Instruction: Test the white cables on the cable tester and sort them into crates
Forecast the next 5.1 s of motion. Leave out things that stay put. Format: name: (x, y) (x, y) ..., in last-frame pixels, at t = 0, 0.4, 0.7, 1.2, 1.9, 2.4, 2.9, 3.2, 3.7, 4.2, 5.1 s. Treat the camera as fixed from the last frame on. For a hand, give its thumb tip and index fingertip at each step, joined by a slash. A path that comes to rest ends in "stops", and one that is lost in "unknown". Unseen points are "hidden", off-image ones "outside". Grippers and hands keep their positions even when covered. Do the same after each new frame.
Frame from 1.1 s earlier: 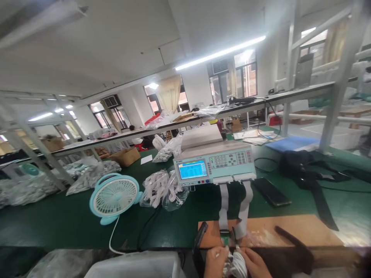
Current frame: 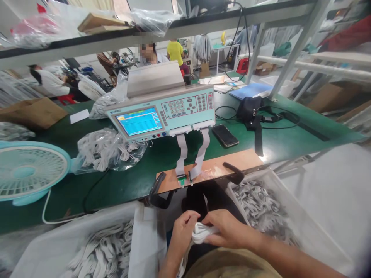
coiled white cable: (202, 232) (209, 233) (211, 236) (208, 236) (202, 237) (202, 244) (199, 233) (200, 221) (193, 203) (192, 201) (191, 199)
coiled white cable: (183, 263) (173, 260) (166, 259) (172, 264) outside outside (190, 268) (188, 251) (192, 234) (186, 225) (186, 212)
left hand: (197, 214)/(201, 220) (201, 232)/(205, 228) (202, 237)/(204, 236) (209, 248)/(207, 243) (201, 226)/(201, 229) (201, 226)/(201, 230) (198, 219)/(199, 225) (195, 209)/(196, 214) (189, 195)/(190, 197) (185, 192)/(189, 195) (185, 186)/(186, 195)
right hand: (209, 242)/(204, 227) (211, 240)/(210, 228) (213, 243)/(212, 231) unknown

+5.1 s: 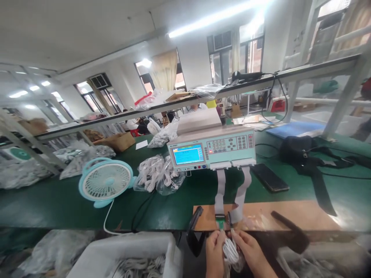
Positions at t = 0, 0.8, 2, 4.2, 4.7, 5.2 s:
coiled white cable: (227, 269) outside (238, 263) (233, 254) (234, 260) (236, 261)
left hand: (225, 230)/(226, 243) (225, 241)/(231, 250) (230, 248)/(230, 246) outside unknown

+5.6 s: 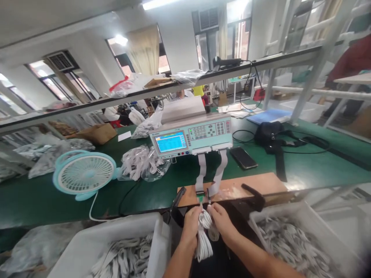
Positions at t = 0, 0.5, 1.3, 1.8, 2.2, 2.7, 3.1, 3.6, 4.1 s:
coiled white cable: (205, 243) (221, 250) (209, 235) (211, 221) (212, 222) (209, 221) (208, 220) stops
coiled white cable: (201, 249) (223, 271) (202, 257) (202, 248) (199, 247) (192, 244) (198, 239) (205, 236) (205, 235)
left hand: (203, 207)/(204, 213) (216, 223)/(218, 225) (209, 223)/(210, 227) (206, 212)/(207, 220) (205, 214)/(208, 218) (204, 211)/(204, 222) (202, 207)/(203, 216) stops
right hand: (207, 207)/(211, 215) (244, 237)/(244, 240) (215, 224)/(211, 225) (210, 205)/(213, 214) (211, 206)/(212, 213) (208, 203)/(212, 210) (208, 203)/(212, 212) (208, 203)/(210, 210) (209, 202)/(209, 210)

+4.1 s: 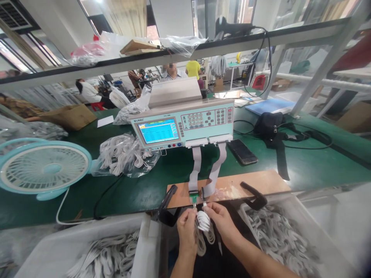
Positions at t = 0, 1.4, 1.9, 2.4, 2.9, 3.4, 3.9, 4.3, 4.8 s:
coiled white cable: (199, 242) hidden hidden (215, 246) (222, 235) (219, 248) (212, 231) (208, 226) (208, 227)

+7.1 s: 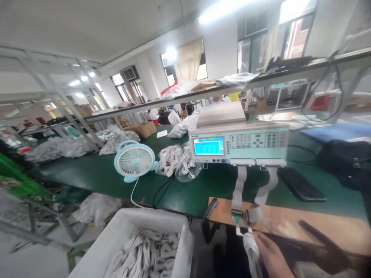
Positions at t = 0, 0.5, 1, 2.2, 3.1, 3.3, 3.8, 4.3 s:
coiled white cable: (252, 252) (250, 246) (257, 258) (259, 266) (258, 263) (257, 263) (248, 248) (259, 265)
bunch of coiled white cables: hidden hidden hidden outside outside (234, 273) (237, 255) outside
right hand: (250, 235)/(249, 243) (251, 233)/(248, 242) (256, 236)/(253, 248) (255, 238)/(260, 249) (249, 230)/(255, 244) (250, 230)/(256, 245) (249, 233)/(253, 245) (250, 232)/(252, 244)

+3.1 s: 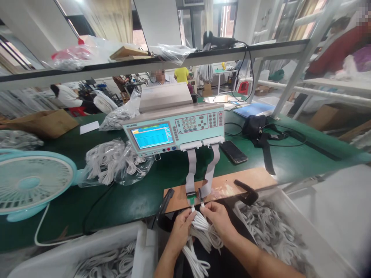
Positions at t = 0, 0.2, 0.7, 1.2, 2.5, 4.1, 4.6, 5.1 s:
coiled white cable: (209, 229) (208, 230) (201, 221) (210, 230) (210, 228) hidden (176, 221) (75, 182)
bunch of coiled white cables: (195, 257) (192, 249) (193, 232) (200, 253) (200, 249) hidden (102, 253) (126, 207)
left hand: (196, 211)/(200, 215) (196, 211)/(200, 217) (194, 208)/(197, 218) (196, 214)/(200, 223) (196, 208)/(199, 219) unknown
right hand: (200, 207)/(206, 215) (201, 206)/(207, 215) (201, 209)/(205, 216) (201, 208)/(204, 216) (201, 208)/(204, 216) (256, 249)/(247, 239) (168, 232)/(174, 223) (85, 178)/(73, 180)

